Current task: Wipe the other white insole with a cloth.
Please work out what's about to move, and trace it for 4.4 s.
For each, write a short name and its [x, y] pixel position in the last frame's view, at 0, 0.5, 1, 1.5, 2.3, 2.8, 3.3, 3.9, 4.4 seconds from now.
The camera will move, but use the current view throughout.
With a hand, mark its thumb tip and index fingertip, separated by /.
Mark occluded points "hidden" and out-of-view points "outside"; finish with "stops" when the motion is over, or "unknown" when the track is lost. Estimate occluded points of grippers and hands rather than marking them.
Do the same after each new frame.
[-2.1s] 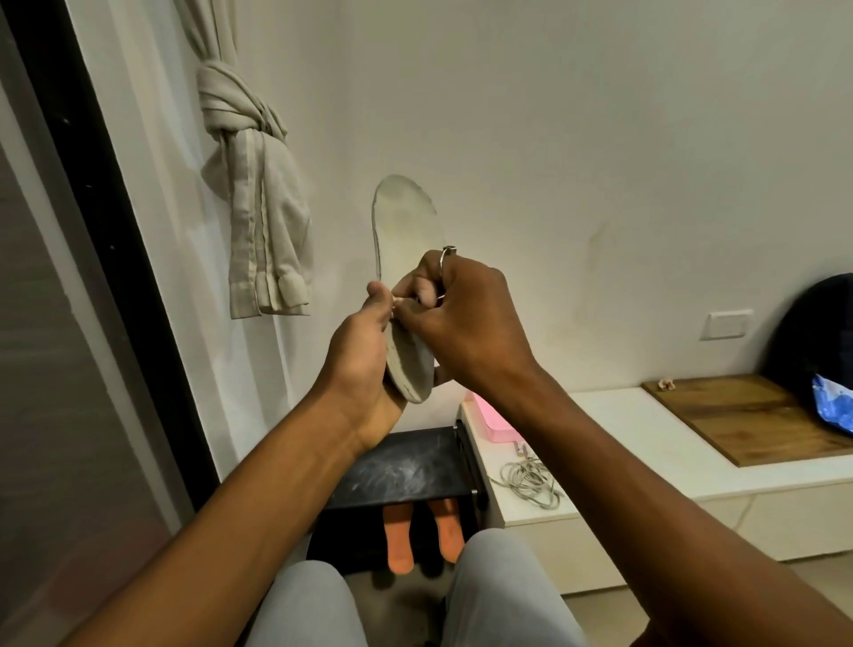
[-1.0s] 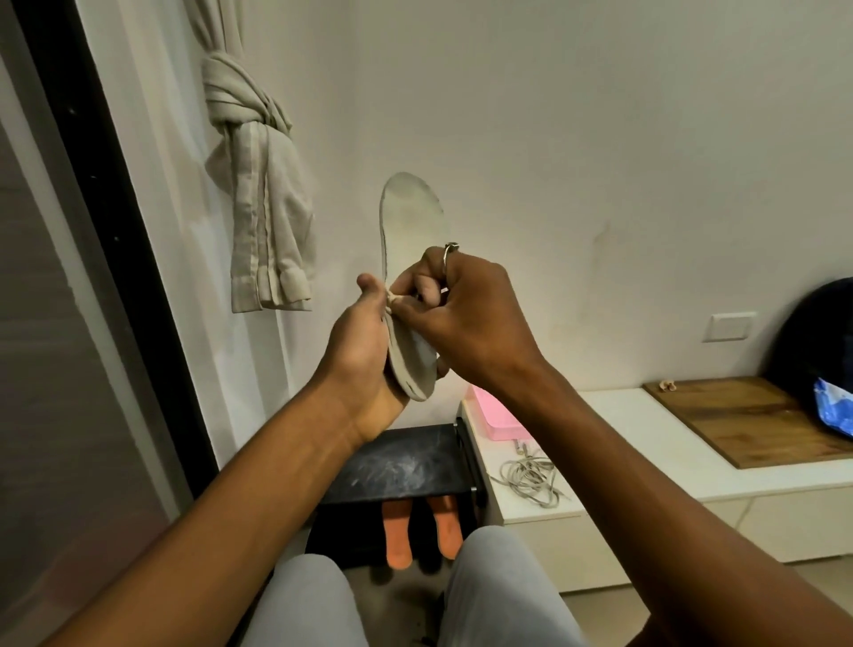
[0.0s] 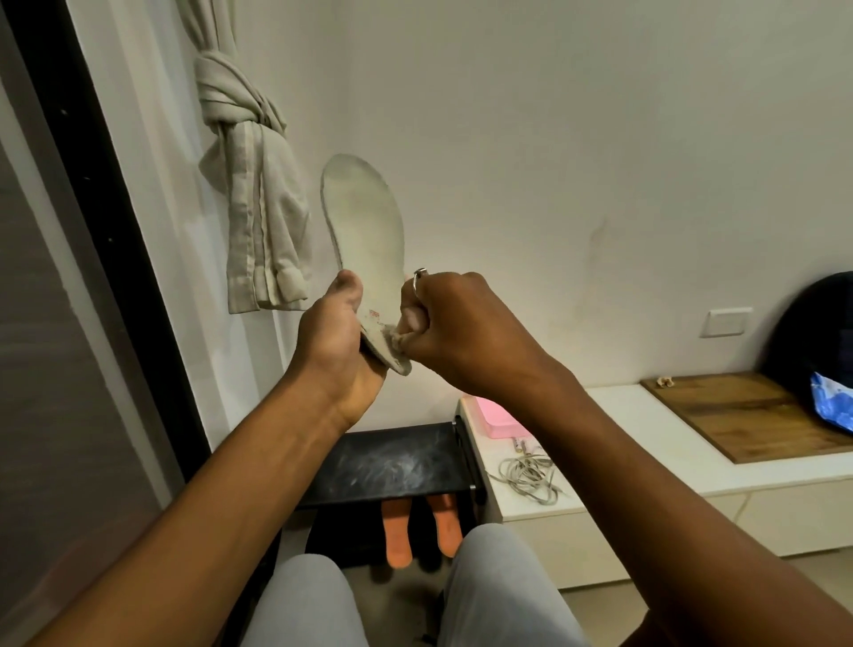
white insole: [369, 263] [408, 282] [386, 378] [407, 395] [408, 403] [411, 393] [410, 398] [390, 412] [382, 435]
small crumpled white cloth: [395, 340] [411, 306] [382, 359] [400, 307] [410, 300] [444, 294] [443, 283] [392, 346] [390, 393]
left hand: [348, 274]/[389, 273] [414, 350]/[420, 281] [345, 257]/[419, 283] [373, 271]/[456, 300] [404, 283]/[460, 303] [407, 282]/[450, 316] [406, 286]/[459, 328] [393, 317]/[432, 337] [378, 395]/[388, 392]
right hand: [412, 327]/[421, 333] [426, 297]/[431, 305] [395, 354]/[425, 340] [415, 304]/[434, 307] [412, 297]/[446, 300] [467, 287]/[476, 289] [461, 283]/[466, 291] [402, 346]/[418, 338] [395, 395]/[393, 380]

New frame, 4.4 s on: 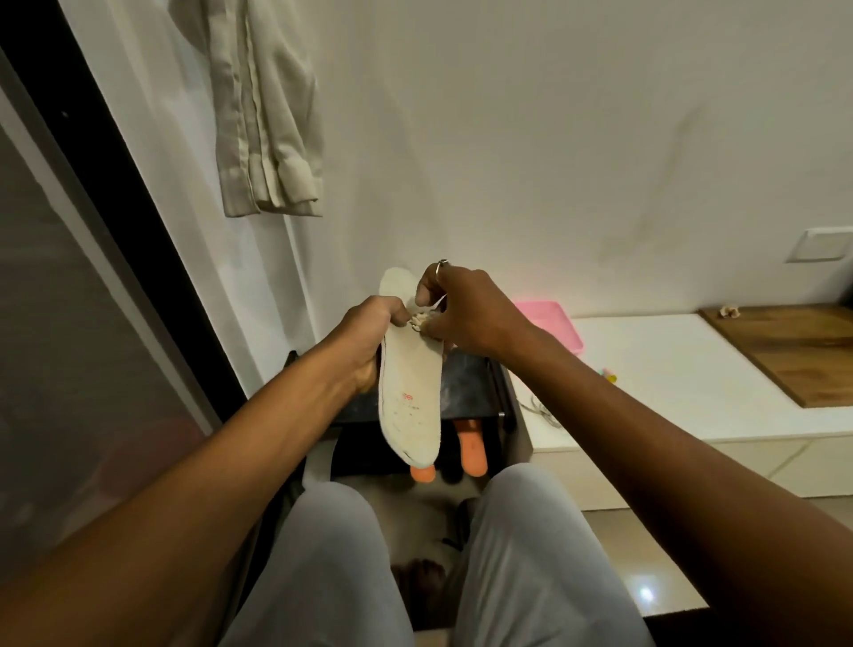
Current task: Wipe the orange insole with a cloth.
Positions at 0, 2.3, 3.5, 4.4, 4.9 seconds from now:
white insole: [409, 370] [374, 472] hidden [366, 466] [366, 466]
small crumpled white cloth: [418, 321] [426, 377] [432, 381] [434, 255] [394, 271]
orange insole: [422, 474] [422, 474] [413, 443] [443, 280] [403, 176]
left hand: [404, 324]/[416, 319] [378, 421]/[387, 425] [404, 444]/[408, 446] [399, 247]/[460, 266] [355, 136]/[461, 161]
right hand: [425, 323]/[423, 306] [426, 375]/[424, 369] [432, 379]/[432, 375] [441, 254]/[433, 243] [410, 275]/[385, 247]

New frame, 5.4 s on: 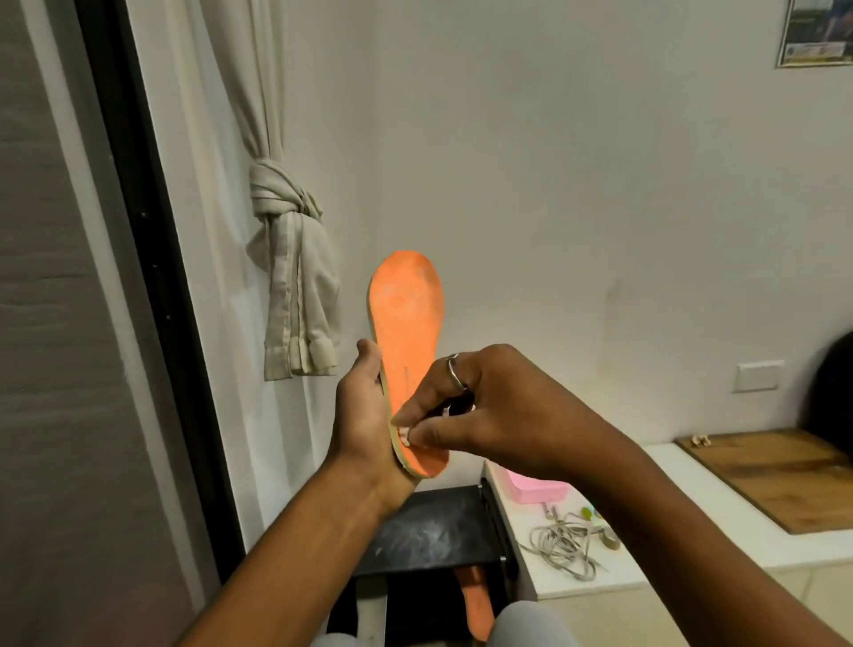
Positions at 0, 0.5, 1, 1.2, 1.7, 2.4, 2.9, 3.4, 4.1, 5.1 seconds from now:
small crumpled white cloth: [405, 435] [387, 395] [409, 373] [371, 419] [380, 394] [405, 417] [424, 379] [438, 362] [420, 376] [444, 377]
orange insole: [408, 360] [410, 342] [419, 337] [386, 334] [403, 338] [411, 344] [436, 351] [448, 370] [440, 357] [446, 365]
left hand: [372, 337]/[443, 346] [368, 323]/[443, 340] [371, 326]/[443, 336] [343, 317]/[418, 335] [360, 323]/[434, 339] [368, 326]/[440, 340] [391, 338]/[465, 344] [410, 339]/[480, 350] [403, 338]/[475, 345] [412, 343]/[480, 353]
right hand: [414, 435]/[402, 422] [401, 397]/[386, 388] [423, 371]/[410, 361] [388, 420]/[374, 415] [397, 396]/[381, 388] [415, 410]/[407, 404] [437, 374]/[425, 368] [453, 357]/[438, 353] [434, 370]/[422, 367] [451, 369]/[443, 367]

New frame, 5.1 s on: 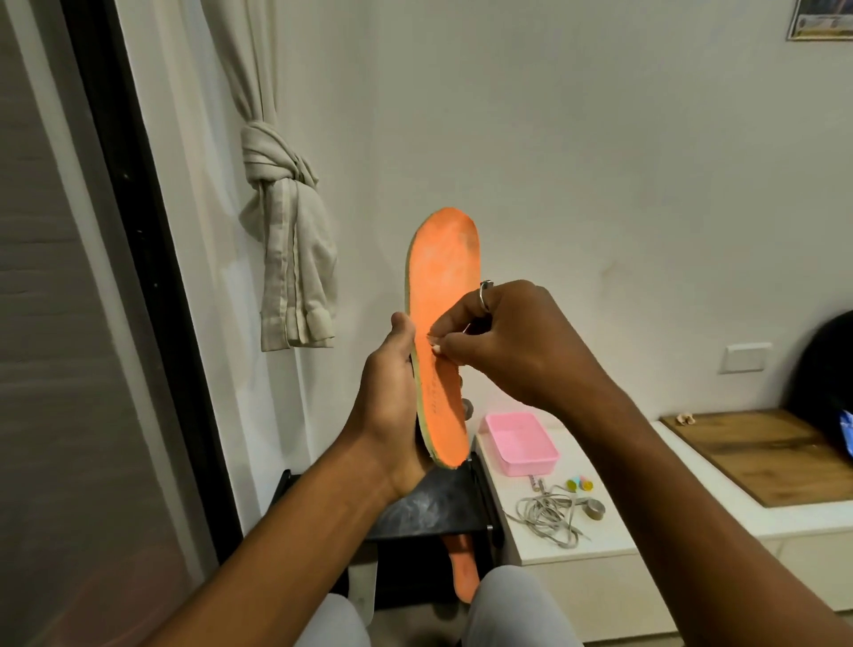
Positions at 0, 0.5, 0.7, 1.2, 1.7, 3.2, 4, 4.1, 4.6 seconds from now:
small crumpled white cloth: [436, 345] [444, 335] [454, 310] [396, 362] [427, 329] [436, 311] [445, 337] [463, 307] [423, 363]
orange insole: [439, 334] [448, 349] [461, 349] [415, 364] [455, 399] [456, 409] [459, 414] [465, 420] [449, 465]
left hand: [404, 310]/[473, 322] [417, 316]/[483, 328] [434, 320]/[498, 342] [355, 293]/[447, 301] [410, 313]/[478, 321] [427, 315]/[498, 328] [427, 318]/[496, 332] [441, 322]/[507, 340] [393, 307]/[482, 319]
right hand: [443, 337]/[436, 335] [451, 327]/[440, 323] [464, 304]/[453, 298] [409, 358]/[393, 347] [440, 324]/[426, 315] [455, 311]/[440, 301] [459, 330]/[448, 325] [481, 308]/[464, 302] [433, 357]/[425, 350]

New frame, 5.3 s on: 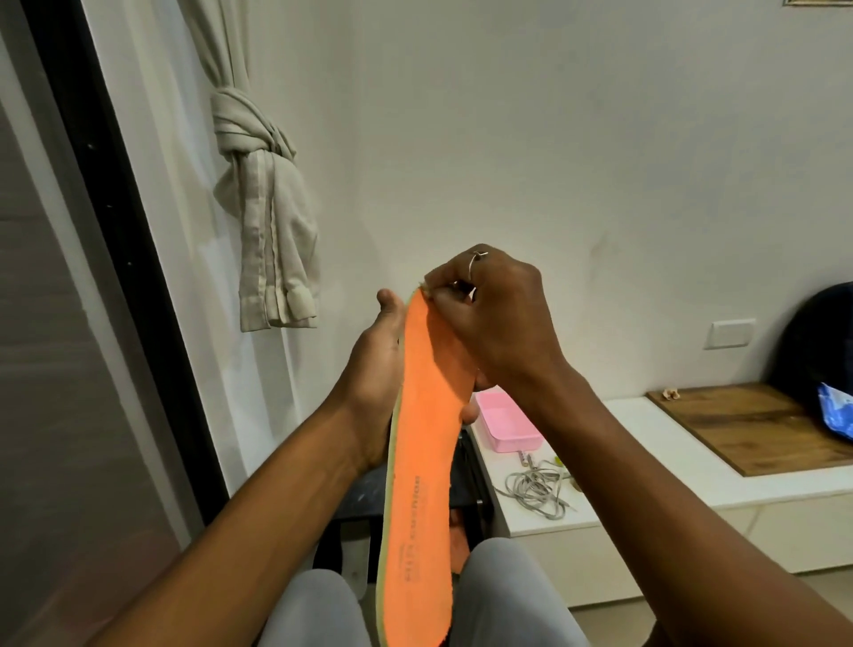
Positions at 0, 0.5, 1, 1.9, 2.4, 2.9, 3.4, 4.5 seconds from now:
small crumpled white cloth: [425, 287] [411, 304] [421, 311] [436, 329] [417, 339] [406, 345] [421, 297] [400, 306]
orange insole: [425, 456] [417, 457] [412, 453] [404, 452] [397, 447] [388, 438] [394, 437] [405, 449]
left hand: [393, 282]/[481, 307] [388, 280]/[471, 303] [392, 280]/[468, 307] [385, 279]/[459, 305] [377, 277]/[448, 309] [367, 274]/[439, 305] [374, 270]/[448, 297] [381, 276]/[460, 297]
right hand: [443, 290]/[427, 284] [431, 301]/[414, 296] [441, 308]/[422, 309] [449, 322]/[428, 325] [435, 338]/[414, 341] [437, 353]/[409, 351] [441, 296]/[427, 291] [415, 307]/[408, 303]

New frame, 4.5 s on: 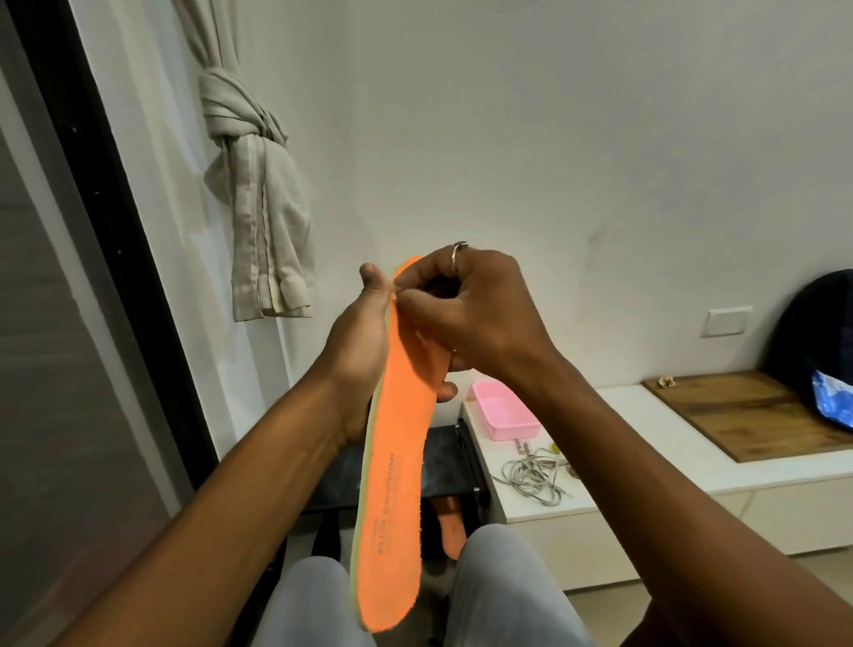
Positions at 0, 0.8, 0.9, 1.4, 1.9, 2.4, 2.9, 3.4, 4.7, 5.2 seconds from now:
small crumpled white cloth: [395, 292] [407, 278] [431, 267] [444, 257] [412, 294] [410, 306] [412, 325] [422, 307] [437, 360] [402, 314]
left hand: [375, 261]/[456, 283] [385, 266]/[457, 294] [403, 269]/[457, 298] [413, 274]/[462, 308] [402, 272]/[456, 297] [395, 271]/[451, 295] [394, 270]/[448, 294] [389, 270]/[448, 299] [399, 281]/[450, 321] [387, 274]/[454, 307]
right hand: [410, 293]/[403, 289] [423, 279]/[417, 276] [445, 271]/[436, 267] [462, 261]/[449, 254] [424, 286]/[413, 281] [432, 296]/[419, 294] [429, 315]/[419, 316] [442, 302]/[432, 302] [450, 347]/[439, 348] [411, 311]/[406, 310]

